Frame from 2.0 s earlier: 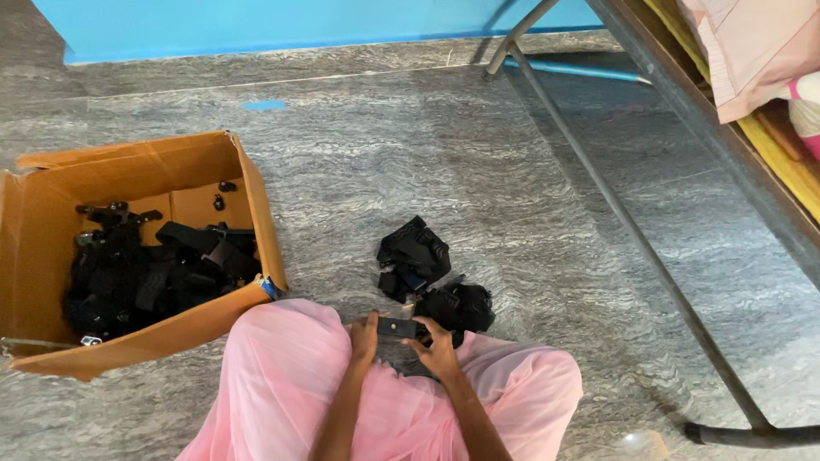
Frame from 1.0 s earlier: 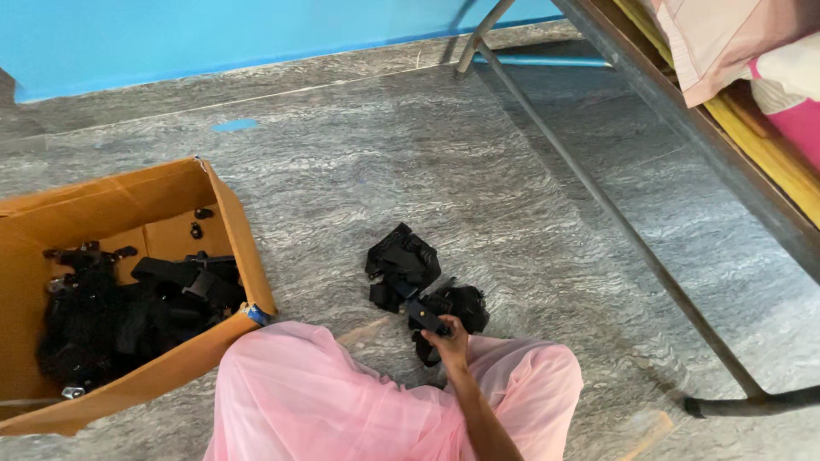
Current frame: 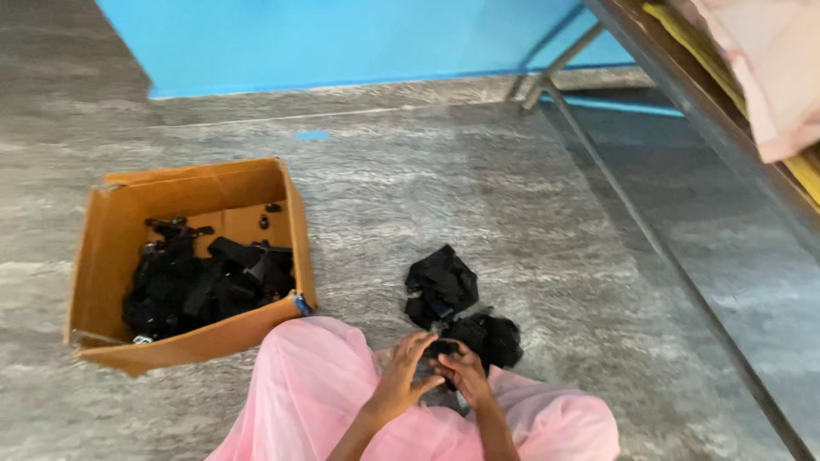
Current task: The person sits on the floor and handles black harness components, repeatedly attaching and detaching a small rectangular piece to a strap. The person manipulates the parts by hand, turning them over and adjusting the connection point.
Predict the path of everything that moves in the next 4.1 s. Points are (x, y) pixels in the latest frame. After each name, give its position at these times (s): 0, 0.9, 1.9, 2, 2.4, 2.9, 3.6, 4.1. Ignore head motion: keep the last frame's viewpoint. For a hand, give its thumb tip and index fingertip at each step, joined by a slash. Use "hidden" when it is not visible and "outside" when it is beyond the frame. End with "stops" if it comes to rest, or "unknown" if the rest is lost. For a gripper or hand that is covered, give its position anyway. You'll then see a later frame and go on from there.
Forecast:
black rectangular clamp piece: (442, 350) (386, 331) (436, 329) (436, 332) (419, 335) (426, 342) (419, 343) (422, 350)
black strap harness with buckles: (441, 284) (441, 284) (429, 284) (423, 290) (419, 287) (419, 293) stops
left hand: (440, 380)/(432, 338) (372, 336)/(370, 325) (394, 329)/(397, 321) (396, 327)/(399, 324) (390, 323)/(394, 315) (400, 323)/(390, 329) (389, 322)/(397, 326) (396, 331)/(392, 321)
right hand: (442, 360)/(442, 343) (430, 344)/(416, 339) (423, 336)/(433, 318) (431, 338)/(437, 322) (435, 349)/(437, 329) (451, 338)/(446, 326) (439, 345)/(441, 335) (446, 337)/(442, 345)

